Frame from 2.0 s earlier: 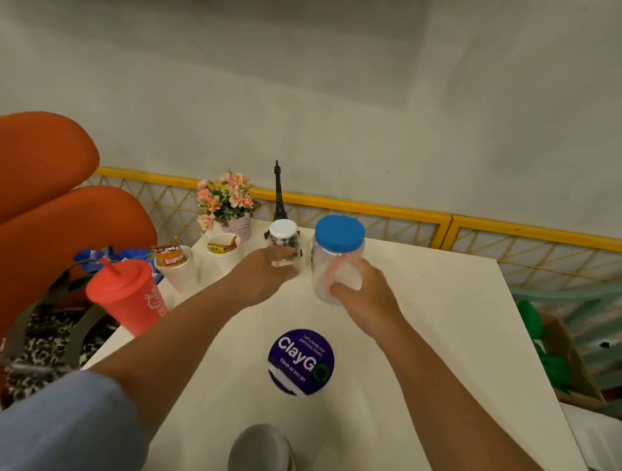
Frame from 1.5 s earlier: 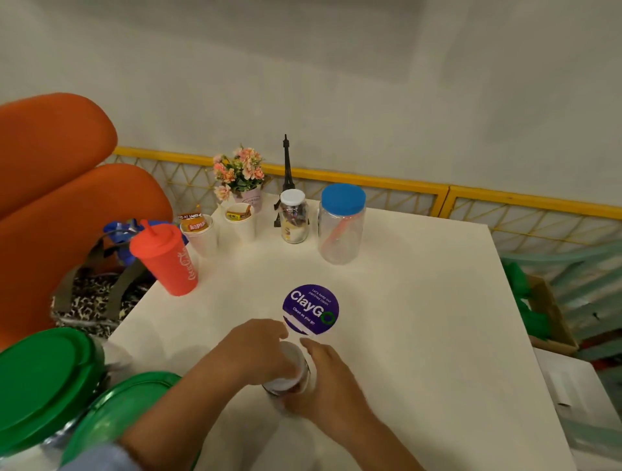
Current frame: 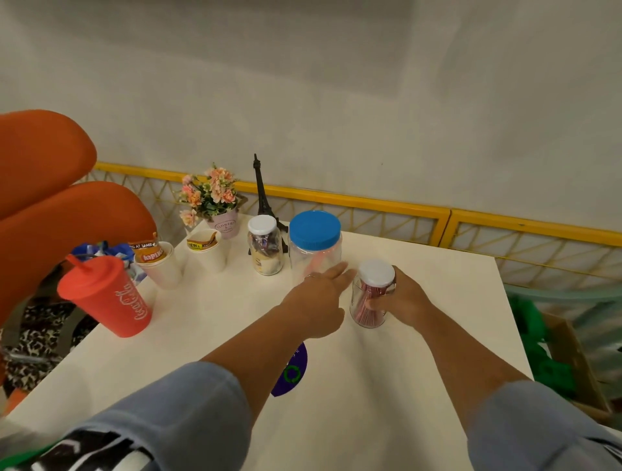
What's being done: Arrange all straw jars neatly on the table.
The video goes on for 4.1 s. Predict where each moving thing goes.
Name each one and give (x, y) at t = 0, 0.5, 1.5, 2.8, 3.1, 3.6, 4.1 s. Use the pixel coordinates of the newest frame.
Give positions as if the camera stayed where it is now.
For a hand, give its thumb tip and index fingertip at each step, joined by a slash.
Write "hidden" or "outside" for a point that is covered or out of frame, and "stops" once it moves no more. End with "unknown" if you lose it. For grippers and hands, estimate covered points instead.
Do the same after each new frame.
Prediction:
large green-lidded jar with pale contents: outside outside outside outside (476, 383) (458, 270) (400, 229)
left hand: (341, 307)/(357, 265) (350, 303)/(372, 265) outside/(70, 416) (351, 470)/(366, 400) (413, 389)/(419, 337) (376, 302)/(375, 266) (376, 291)/(382, 259)
right hand: (367, 308)/(372, 272) (371, 303)/(373, 268) outside/(146, 432) outside/(463, 410) (453, 365)/(522, 313) (438, 251)/(487, 216) (381, 217)/(421, 186)

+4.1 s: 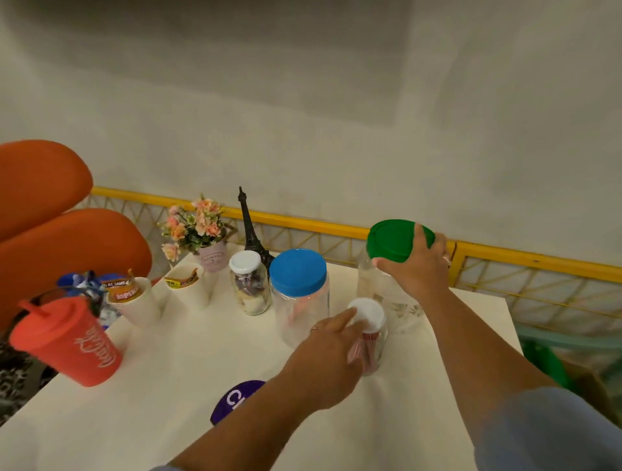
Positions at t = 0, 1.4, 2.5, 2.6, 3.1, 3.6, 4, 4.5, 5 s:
large green-lidded jar with pale contents: (395, 272) (381, 267) stops
large green-lidded jar of black straws: outside outside outside outside hidden outside (510, 363) (482, 309) (480, 302)
left hand: (362, 351)/(370, 310) outside/(93, 400) outside outside outside outside/(462, 384) (414, 330)/(410, 277) (381, 279)/(384, 239) (390, 287)/(386, 238)
right hand: (373, 257)/(418, 223) (275, 457)/(322, 391) outside outside outside outside/(542, 452) (497, 350)/(562, 304) (476, 308)/(520, 265) (476, 302)/(517, 257)

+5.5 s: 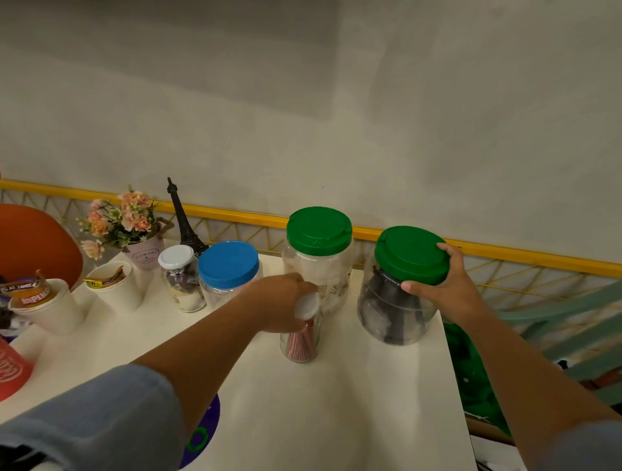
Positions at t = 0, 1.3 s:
clear jar with blue lid: (231, 277) (263, 305)
small white-lidded jar of red straws: (301, 328) (362, 348)
left hand: (311, 322)/(322, 280) (283, 295)/(265, 252)
right hand: (401, 284)/(433, 241) (354, 341)/(361, 311)

